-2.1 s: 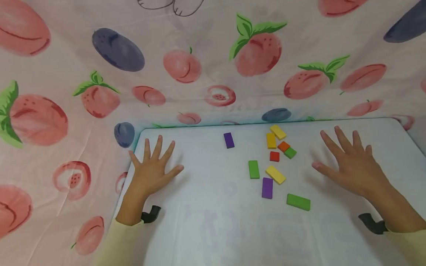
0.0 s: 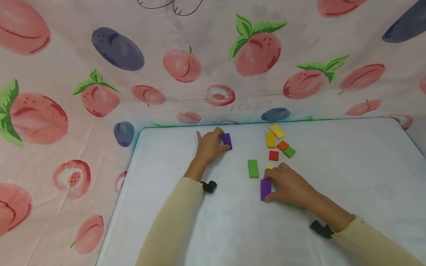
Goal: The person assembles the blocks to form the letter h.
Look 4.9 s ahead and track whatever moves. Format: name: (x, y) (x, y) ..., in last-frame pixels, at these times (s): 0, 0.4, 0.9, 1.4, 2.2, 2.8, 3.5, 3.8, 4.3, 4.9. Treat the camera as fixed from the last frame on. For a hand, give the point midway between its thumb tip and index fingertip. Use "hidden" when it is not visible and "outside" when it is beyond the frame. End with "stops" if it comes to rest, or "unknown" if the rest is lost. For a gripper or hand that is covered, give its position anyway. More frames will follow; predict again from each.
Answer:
dark purple rectangular block: (227, 141) (224, 154) (219, 178) (227, 197) (229, 197) stops
purple rectangular block: (266, 190) (259, 187) (243, 172) (230, 168) (230, 175) stops
left hand: (227, 140) (223, 150) (217, 174) (227, 190) stops
right hand: (265, 192) (258, 183) (244, 165) (233, 164) (231, 169) (233, 175) stops

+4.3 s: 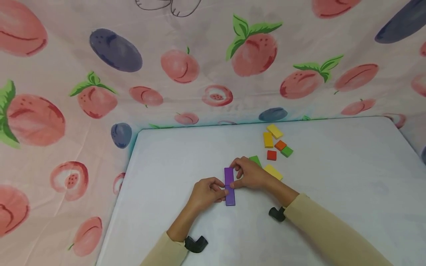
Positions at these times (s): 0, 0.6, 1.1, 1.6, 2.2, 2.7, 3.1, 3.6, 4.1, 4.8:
right hand: (231, 177) (232, 176) (232, 177) (232, 178) (232, 175) (247, 158) (256, 157) (257, 158) (257, 160) (258, 162)

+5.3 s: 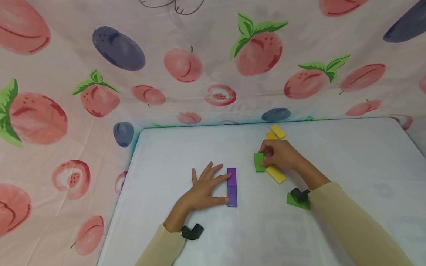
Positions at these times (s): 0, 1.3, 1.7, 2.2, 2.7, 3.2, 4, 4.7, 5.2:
green rectangular block: (260, 163) (241, 155) (238, 155) (235, 156) (234, 157) (234, 157) (232, 158) stops
right hand: (261, 159) (243, 150) (241, 150) (237, 150) (237, 151) (237, 152) (235, 154) stops

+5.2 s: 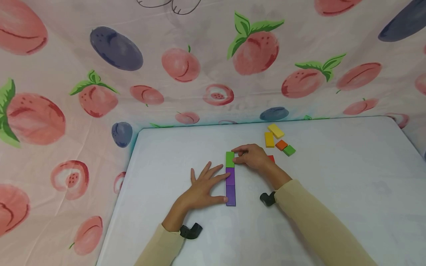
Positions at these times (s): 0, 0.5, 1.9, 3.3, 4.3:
right hand: (234, 156) (233, 156) (234, 155) (269, 159) (271, 172)

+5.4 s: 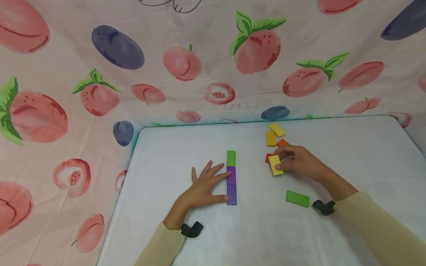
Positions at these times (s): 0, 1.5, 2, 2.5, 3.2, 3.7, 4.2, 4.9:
yellow rectangular block: (276, 165) (246, 144) (238, 140) (235, 140) (233, 142) stops
right hand: (274, 161) (247, 140) (240, 136) (237, 135) (235, 138) stops

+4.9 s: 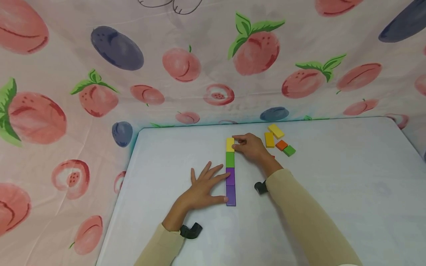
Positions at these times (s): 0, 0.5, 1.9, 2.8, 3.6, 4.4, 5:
green rectangular block: hidden hidden (293, 198) (293, 198) (293, 198) (292, 192) (290, 190)
right hand: (234, 142) (234, 142) (238, 136) (262, 153) (281, 187) (284, 188) (286, 185)

